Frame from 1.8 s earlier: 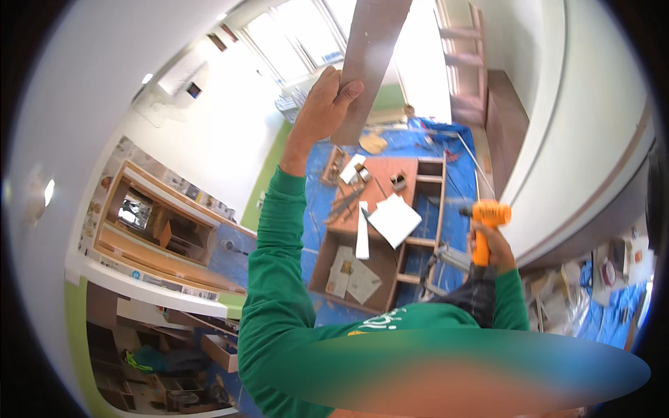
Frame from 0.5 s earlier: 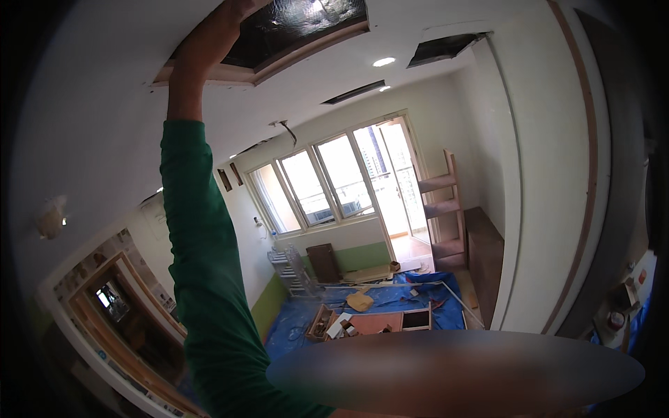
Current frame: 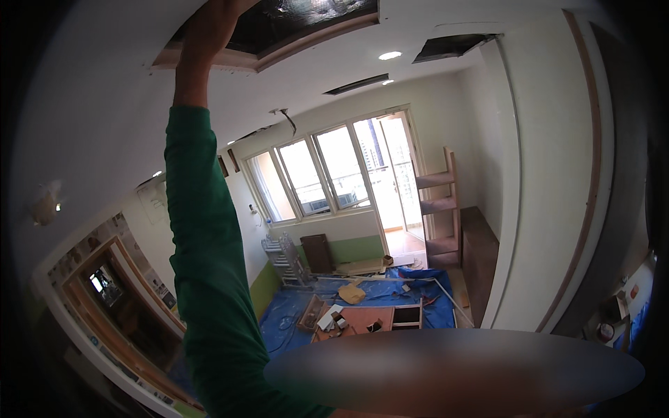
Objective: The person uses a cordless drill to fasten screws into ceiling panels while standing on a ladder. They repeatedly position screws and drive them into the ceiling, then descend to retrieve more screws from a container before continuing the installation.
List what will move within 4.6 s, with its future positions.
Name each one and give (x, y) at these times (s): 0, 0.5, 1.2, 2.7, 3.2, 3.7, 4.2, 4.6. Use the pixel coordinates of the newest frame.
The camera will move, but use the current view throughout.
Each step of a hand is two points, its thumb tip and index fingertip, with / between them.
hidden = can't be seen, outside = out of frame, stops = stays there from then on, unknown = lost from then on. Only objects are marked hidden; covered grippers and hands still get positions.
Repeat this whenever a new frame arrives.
flat brown wooden strip: (245, 5) (224, 16) (197, 33) (208, 34) (218, 25) (229, 21) (199, 32) hidden
left hand: outside outside outside outside outside (243, 22)/(250, 22) outside outside

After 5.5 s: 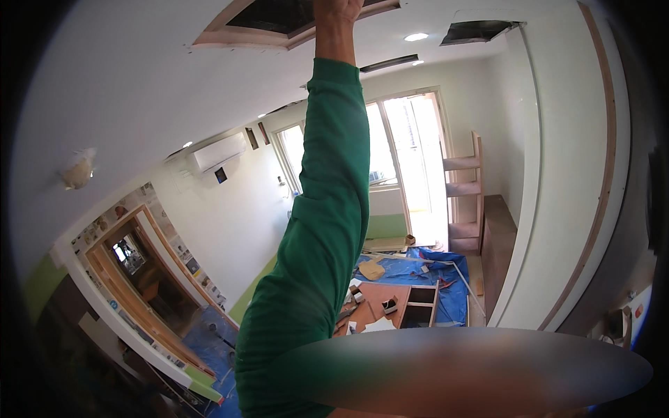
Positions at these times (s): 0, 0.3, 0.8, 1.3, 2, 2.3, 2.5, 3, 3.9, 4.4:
orange cordless drill: hidden hidden hidden hidden (458, 321) (452, 317) (449, 294) (450, 270) (450, 276) (449, 151)
small dark screw: hidden hidden hidden hidden hidden hidden hidden (379, 215) (401, 200) (388, 19)
left hand: outside outside outside outside (364, 186)/(372, 195) (358, 256)/(365, 257) (367, 239)/(372, 233) (378, 216)/(381, 213) (392, 194)/(401, 190) (378, 26)/(397, 27)
right hand: (452, 361)/(456, 355) (449, 360)/(452, 353) (450, 355)/(453, 349) (450, 348)/(452, 343) (442, 335)/(444, 327) (435, 329)/(437, 322) (431, 305)/(432, 297) (425, 288)/(425, 274) (427, 279)/(422, 272) (420, 157)/(431, 141)

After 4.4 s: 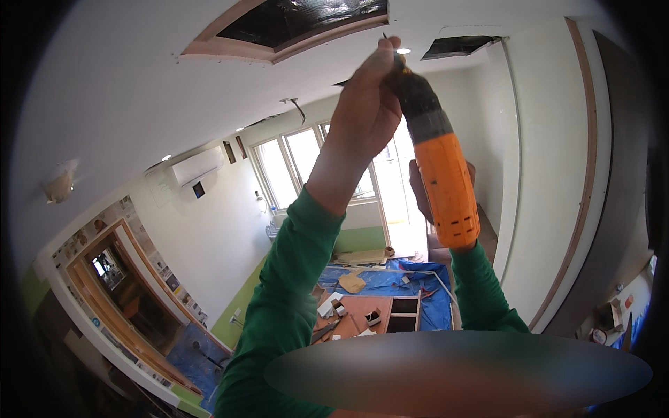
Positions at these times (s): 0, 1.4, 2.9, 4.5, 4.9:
orange cordless drill: (439, 167) (476, 75) (479, 71) hidden (502, 272)
left hand: (376, 45)/(394, 47) outside outside unknown
right hand: (411, 174)/(421, 158) (431, 76)/(436, 64) (430, 69)/(431, 66) unknown

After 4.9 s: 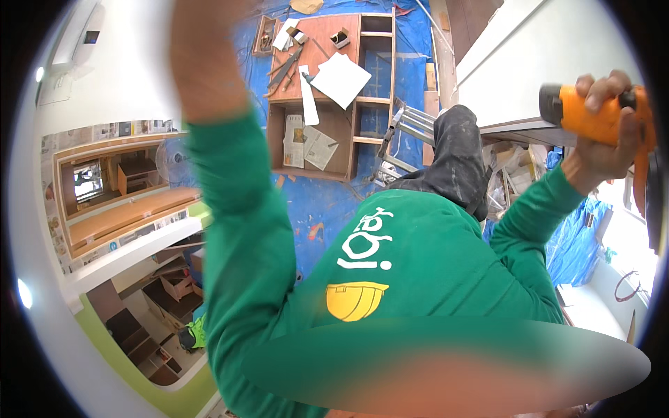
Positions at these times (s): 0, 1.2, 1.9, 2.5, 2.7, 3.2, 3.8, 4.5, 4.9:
orange cordless drill: (612, 117) (471, 100) (442, 106) (441, 110) (447, 111) (454, 115) (465, 117) stops
right hand: (626, 121)/(624, 87) (457, 117)/(454, 104) (432, 125)/(430, 116) (431, 126)/(428, 120) (436, 128)/(434, 122) (443, 134)/(442, 128) (451, 131)/(449, 127) stops

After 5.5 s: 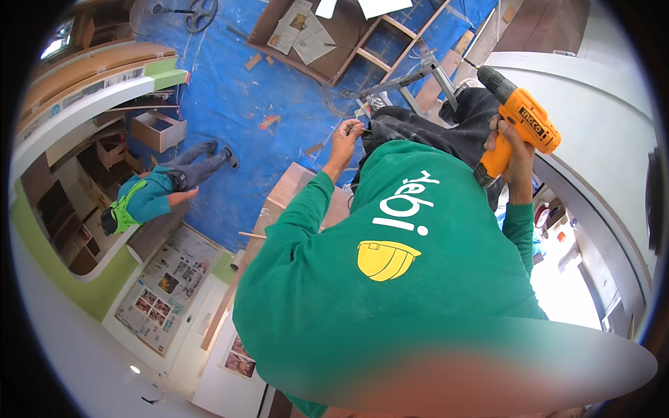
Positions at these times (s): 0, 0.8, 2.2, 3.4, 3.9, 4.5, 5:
orange cordless drill: (523, 117) (531, 117) (514, 133) (600, 168) (621, 186) (642, 214) hidden
small dark screw: (365, 130) (351, 69) (512, 40) hidden hidden hidden hidden
left hand: (359, 125)/(359, 122) (346, 66)/(344, 62) (509, 37)/(515, 47) unknown
right hand: (503, 123)/(499, 108) (506, 123)/(504, 107) (490, 124)/(492, 118) (598, 153)/(598, 148) (629, 178)/(628, 155) unknown

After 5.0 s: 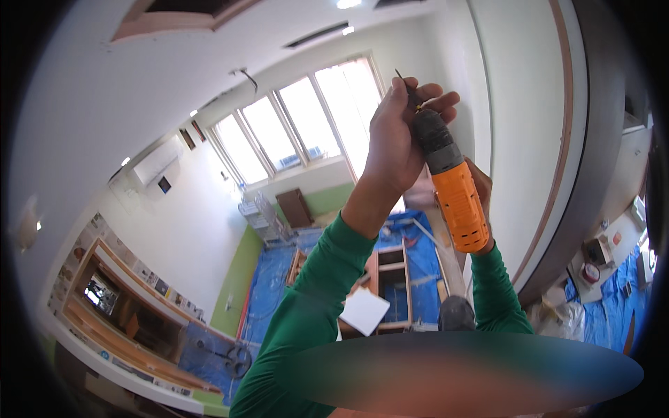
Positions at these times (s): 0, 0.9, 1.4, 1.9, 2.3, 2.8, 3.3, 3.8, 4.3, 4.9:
orange cordless drill: (453, 190) outside (428, 2) (428, 3) (433, 5) (434, 2) outside outside outside outside
left hand: (393, 80)/(414, 83) outside outside outside outside outside outside outside unknown
right hand: (433, 187)/(445, 168) (383, 4)/outside (379, 5)/outside (379, 3)/outside (382, 0)/outside (382, 1)/(387, 1) outside outside outside outside

